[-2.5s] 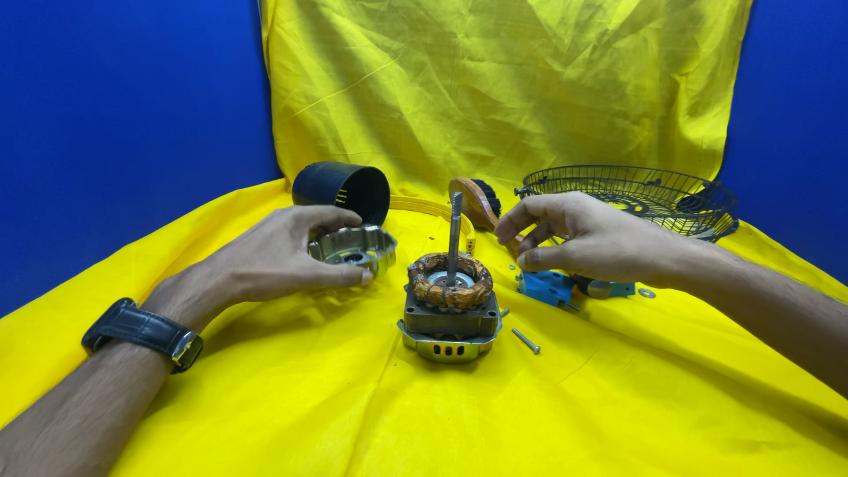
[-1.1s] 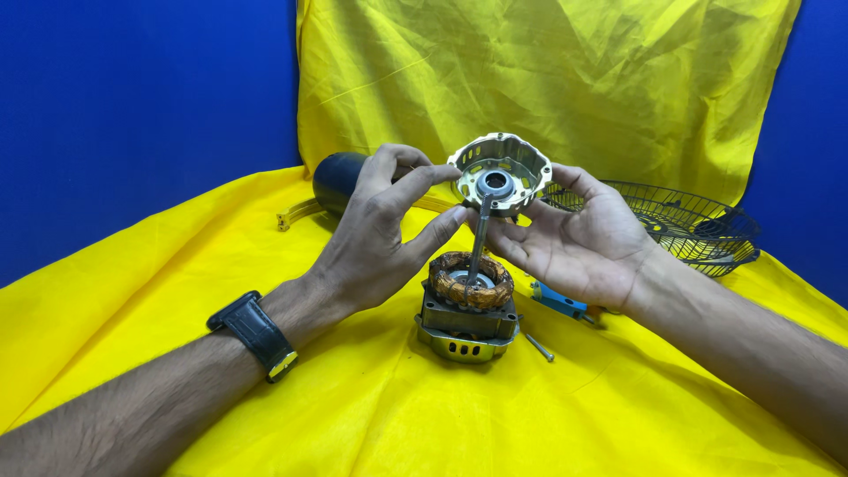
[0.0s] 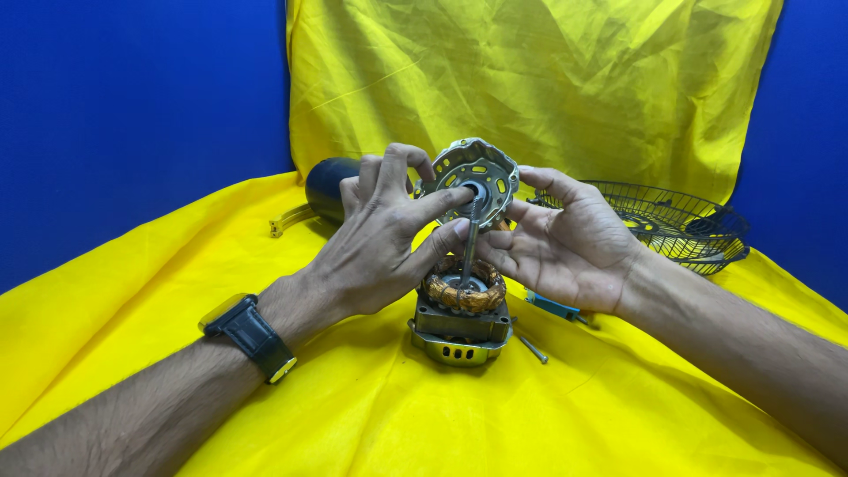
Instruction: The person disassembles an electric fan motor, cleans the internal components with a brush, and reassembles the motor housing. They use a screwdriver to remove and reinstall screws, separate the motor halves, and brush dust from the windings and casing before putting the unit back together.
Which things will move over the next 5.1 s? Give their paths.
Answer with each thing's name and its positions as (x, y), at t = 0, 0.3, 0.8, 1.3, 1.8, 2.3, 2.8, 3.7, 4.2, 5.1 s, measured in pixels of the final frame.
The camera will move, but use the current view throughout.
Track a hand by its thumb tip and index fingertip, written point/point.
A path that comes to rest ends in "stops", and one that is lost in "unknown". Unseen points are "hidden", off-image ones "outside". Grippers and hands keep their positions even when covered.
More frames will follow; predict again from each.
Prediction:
silver metal motor end cover: (473, 186) (486, 178) (476, 183) (477, 181) (482, 159) (463, 239) (460, 287) stops
fan motor body with copper windings and shaft: (461, 318) (461, 318) (461, 318) (461, 318) (461, 318) (461, 318) (461, 318) (453, 344) (455, 339) (456, 337)
left hand: (464, 231)/(469, 196) (437, 201)/(447, 172) (449, 257)/(464, 202) (450, 238)/(473, 186) (389, 192)/(382, 163) (396, 211)/(385, 196) (410, 219)/(409, 215) (415, 360)/(447, 305) (416, 365)/(447, 298) (432, 355)/(440, 284)
right hand: (520, 167)/(469, 193) (534, 162)/(478, 188) (525, 159)/(476, 191) (524, 154)/(476, 192) (525, 137)/(479, 139) (497, 266)/(467, 209) (496, 317)/(465, 254) (492, 317)/(461, 256) (509, 321)/(464, 261) (504, 306)/(460, 258)

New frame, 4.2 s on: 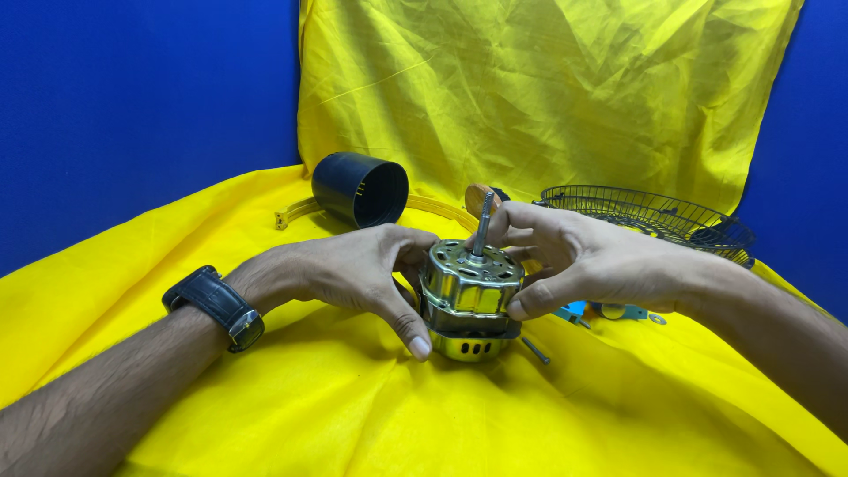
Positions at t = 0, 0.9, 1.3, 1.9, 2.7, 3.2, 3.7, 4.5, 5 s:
left hand: (425, 356)/(458, 292) (441, 347)/(450, 278) (445, 333)/(448, 280) (443, 328)/(456, 274) (462, 255)/(449, 288) (463, 255)/(465, 279) (468, 249)/(477, 283) (469, 260)/(466, 278) (466, 268)/(470, 281)
right hand: (521, 317)/(477, 256) (518, 301)/(473, 252) (515, 302)/(471, 239) (514, 304)/(468, 241) (514, 306)/(470, 240) (568, 187)/(545, 177) (513, 238)/(506, 228) (494, 252)/(501, 229) (495, 234)/(504, 231)

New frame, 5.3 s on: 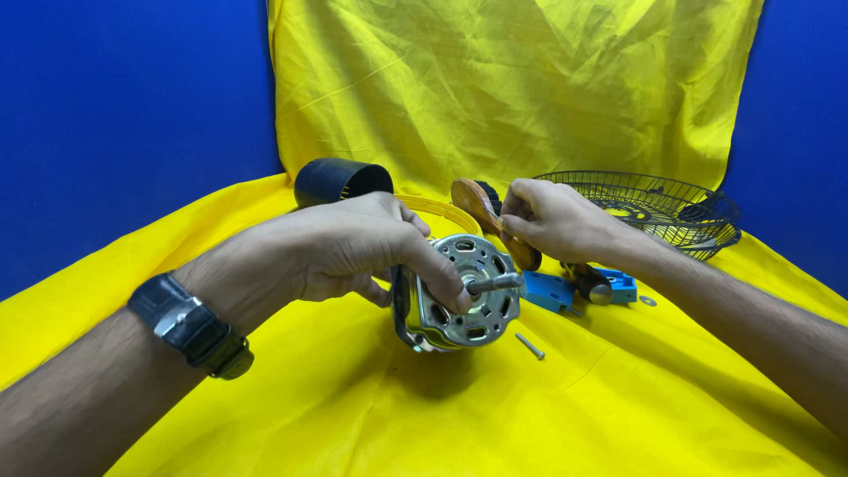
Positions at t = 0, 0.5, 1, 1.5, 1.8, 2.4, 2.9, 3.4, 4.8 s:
silver metal motor end cover: (464, 291) (435, 233) (440, 238) (433, 239) (431, 242) (443, 240) (442, 244) (446, 246) (450, 239)
fan motor body with copper windings and shaft: (415, 311) (409, 213) (414, 222) (407, 224) (400, 229) (414, 232) stops
long metal screw: hidden (478, 209) (451, 215) (444, 236) (440, 232) (446, 235) (436, 239) (438, 237) hidden
left hand: (455, 298)/(440, 279) (440, 248)/(372, 181) (453, 260)/(378, 194) (450, 272)/(370, 214) (438, 277)/(365, 242) (456, 276)/(372, 224) (460, 276)/(372, 224) (457, 278)/(372, 226) (466, 275)/(374, 224)
right hand: (502, 220)/(511, 218) (490, 215)/(494, 221) (465, 219)/(469, 222) (448, 235)/(454, 238) (447, 231)/(456, 234) (455, 242)/(450, 224) (452, 244)/(445, 229) (455, 232)/(445, 225) (494, 201)/(492, 200)

